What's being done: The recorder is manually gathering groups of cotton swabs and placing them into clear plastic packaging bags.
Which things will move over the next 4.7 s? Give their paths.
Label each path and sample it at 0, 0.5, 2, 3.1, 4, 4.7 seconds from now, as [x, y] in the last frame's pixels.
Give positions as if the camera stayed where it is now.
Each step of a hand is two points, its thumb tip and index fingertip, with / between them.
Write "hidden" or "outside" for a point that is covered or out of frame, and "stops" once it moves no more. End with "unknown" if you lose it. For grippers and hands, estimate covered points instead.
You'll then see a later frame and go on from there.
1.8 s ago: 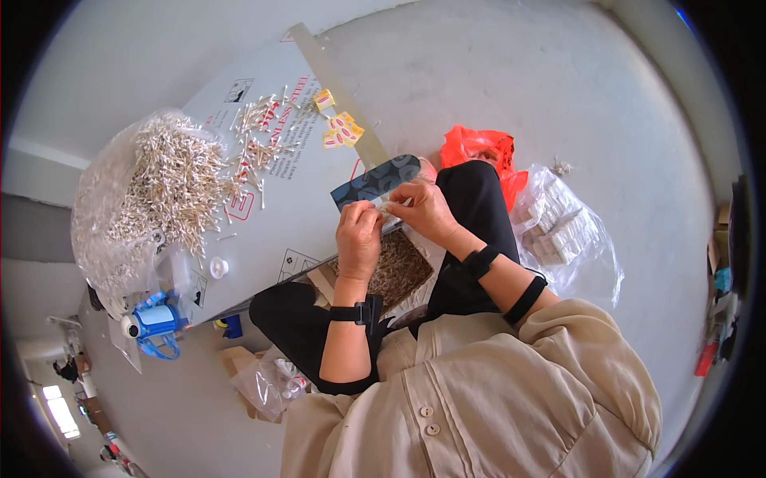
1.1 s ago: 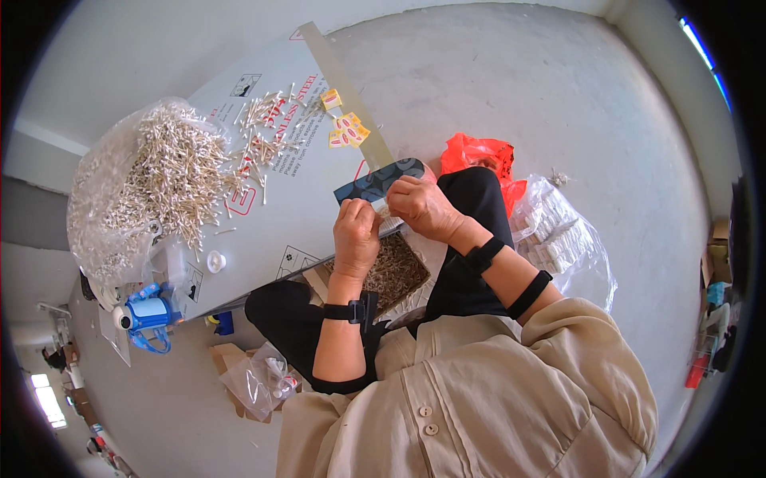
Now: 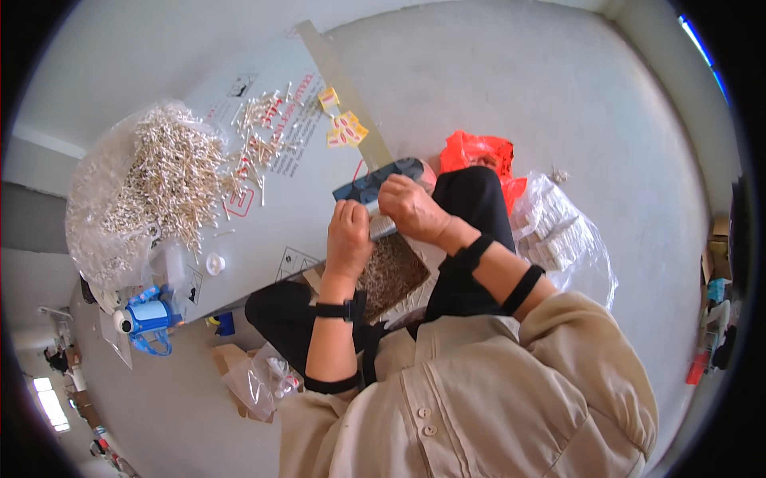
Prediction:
clear bag of cotton swabs with yellow label: [373, 210] [361, 217] [415, 190] [400, 213] [383, 212] [378, 219]
left hand: [360, 223]/[363, 217] [348, 220]/[346, 221] [409, 212]/[402, 207] [405, 211]/[396, 210] [382, 224]/[379, 206] [376, 222]/[373, 211]
right hand: [385, 214]/[389, 210] [299, 452]/[270, 435] [418, 184]/[423, 186] [406, 209]/[409, 210] [385, 207]/[390, 201] [381, 208]/[381, 210]

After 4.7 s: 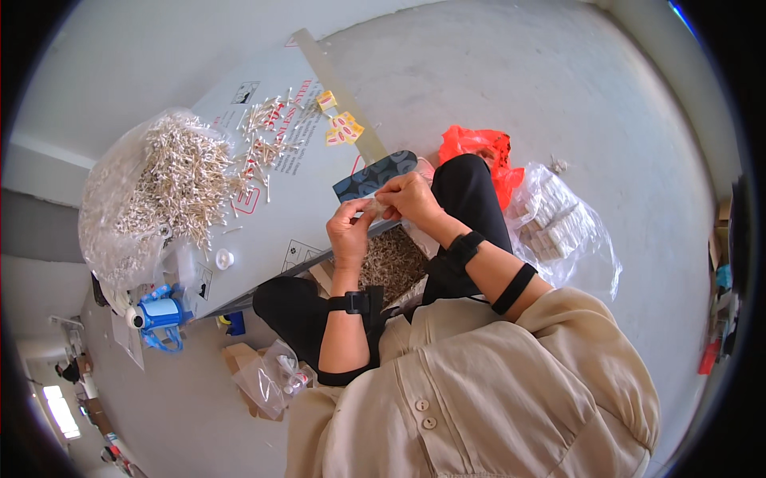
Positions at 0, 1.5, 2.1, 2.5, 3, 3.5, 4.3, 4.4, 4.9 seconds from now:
clear bag of cotton swabs with yellow label: [376, 209] [373, 274] [374, 269] [374, 259] [382, 260] [381, 257] [374, 256] [374, 256] [368, 240]
left hand: [375, 212]/[370, 202] [355, 272]/[346, 270] [376, 281]/[354, 244] [374, 264]/[350, 239] [371, 257]/[358, 240] [371, 252]/[364, 247] [374, 261]/[364, 261] [371, 259]/[361, 261] [369, 239]/[354, 221]
right hand: [378, 199]/[379, 201] [380, 285]/[358, 258] [381, 289]/[368, 271] [380, 276]/[370, 260] [384, 270]/[367, 257] [379, 281]/[367, 266] [389, 258]/[383, 248] [385, 254]/[387, 246] [382, 233]/[390, 228]

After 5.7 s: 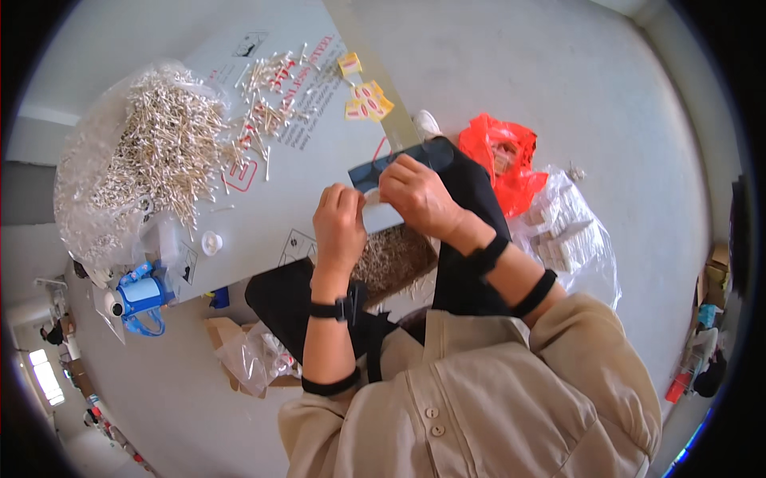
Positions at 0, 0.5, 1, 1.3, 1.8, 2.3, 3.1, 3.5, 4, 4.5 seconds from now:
clear bag of cotton swabs with yellow label: [372, 198] [367, 201] [367, 200] [369, 202] [368, 203] [365, 201] [366, 203] [370, 204] [366, 192] [365, 215]
left hand: [358, 203]/[359, 205] [361, 203]/[362, 196] [367, 196]/[364, 193] [369, 197]/[367, 198] [370, 202]/[360, 196] [357, 202]/[357, 201] [362, 208]/[355, 206] [360, 208]/[357, 205] [354, 207]/[356, 205] [315, 206]/[361, 206]
right hand: [386, 197]/[389, 190] [378, 202]/[381, 196] [376, 208]/[376, 201] [378, 210]/[377, 205] [379, 209]/[380, 204] [376, 201]/[379, 195] [375, 201]/[381, 196] [379, 206]/[375, 197] [377, 198]/[380, 195] [398, 241]/[394, 228]

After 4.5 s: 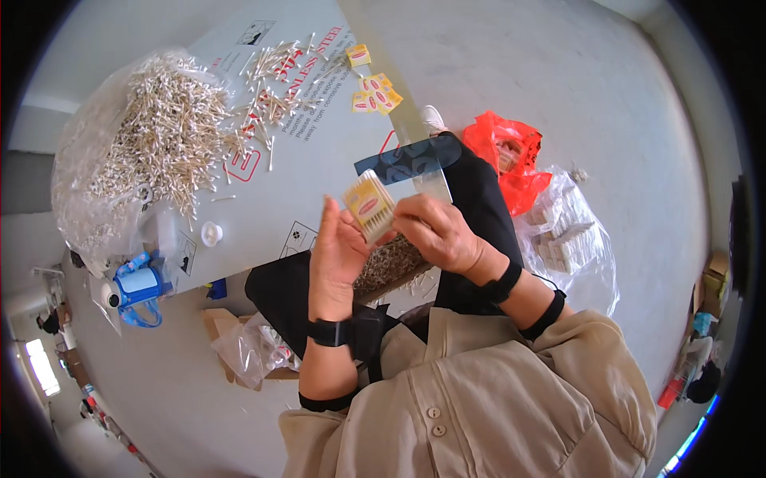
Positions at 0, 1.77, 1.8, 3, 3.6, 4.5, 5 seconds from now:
clear bag of cotton swabs with yellow label: [371, 207] [391, 267] [393, 267] [406, 265] [404, 260] [383, 195] [386, 199]
left hand: [319, 197]/[367, 198] [373, 257]/[376, 257] [373, 258]/[376, 258] [383, 258]/[383, 253] [379, 256]/[371, 236] [377, 192]/[379, 182] [390, 202]/[384, 188]
right hand: [404, 235]/[401, 221] [405, 255]/[408, 247] [409, 254]/[412, 247] [419, 244]/[423, 242] [423, 235]/[427, 236] [386, 194]/[385, 183] [395, 200]/[389, 187]

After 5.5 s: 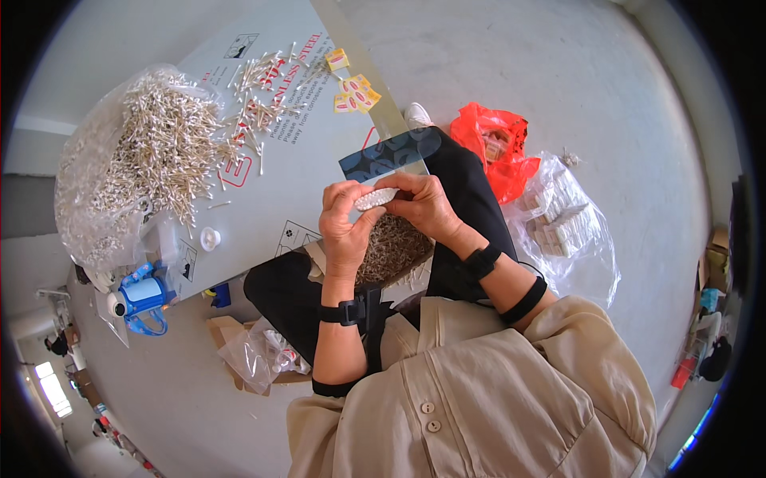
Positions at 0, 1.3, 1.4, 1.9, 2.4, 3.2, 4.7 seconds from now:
clear bag of cotton swabs with yellow label: [376, 200] [375, 205] [378, 206] [381, 212] [382, 244] [411, 307] [404, 276]
left hand: [381, 207]/[370, 192] [385, 208]/[375, 196] [384, 211]/[374, 196] [363, 238]/[340, 198] [404, 263]/[377, 229] [462, 322]/[439, 298] [428, 281]/[413, 258]
right hand: [383, 208]/[375, 192] [384, 211]/[377, 198] [386, 210]/[378, 196] [404, 228]/[389, 211] [426, 269]/[416, 218] [416, 292]/[410, 274] [429, 281]/[403, 246]

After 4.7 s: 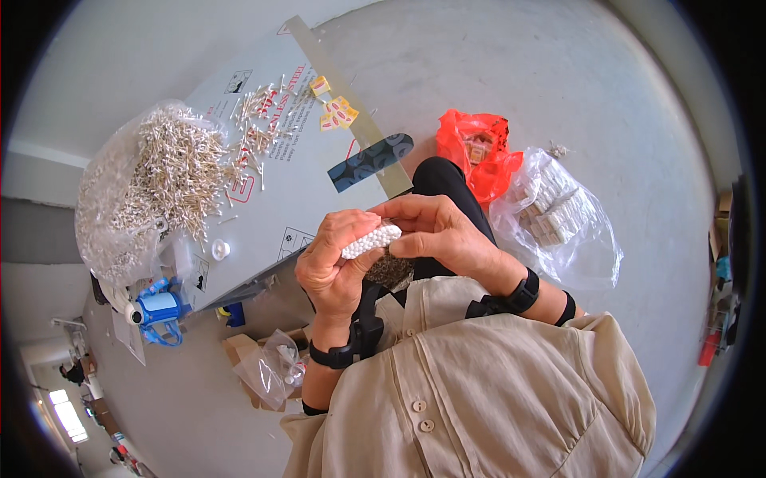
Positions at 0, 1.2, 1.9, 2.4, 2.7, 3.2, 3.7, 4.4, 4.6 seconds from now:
clear bag of cotton swabs with yellow label: [371, 241] [373, 241] [373, 242] [375, 246] [374, 245] [377, 239] [378, 223] [374, 236] [373, 249]
left hand: [391, 244]/[373, 222] [380, 248]/[382, 225] [398, 244]/[380, 223] [397, 252]/[375, 228] [402, 251]/[380, 228] [397, 246]/[373, 225] [369, 233]/[353, 206] [385, 248]/[369, 222] [386, 258]/[366, 235]

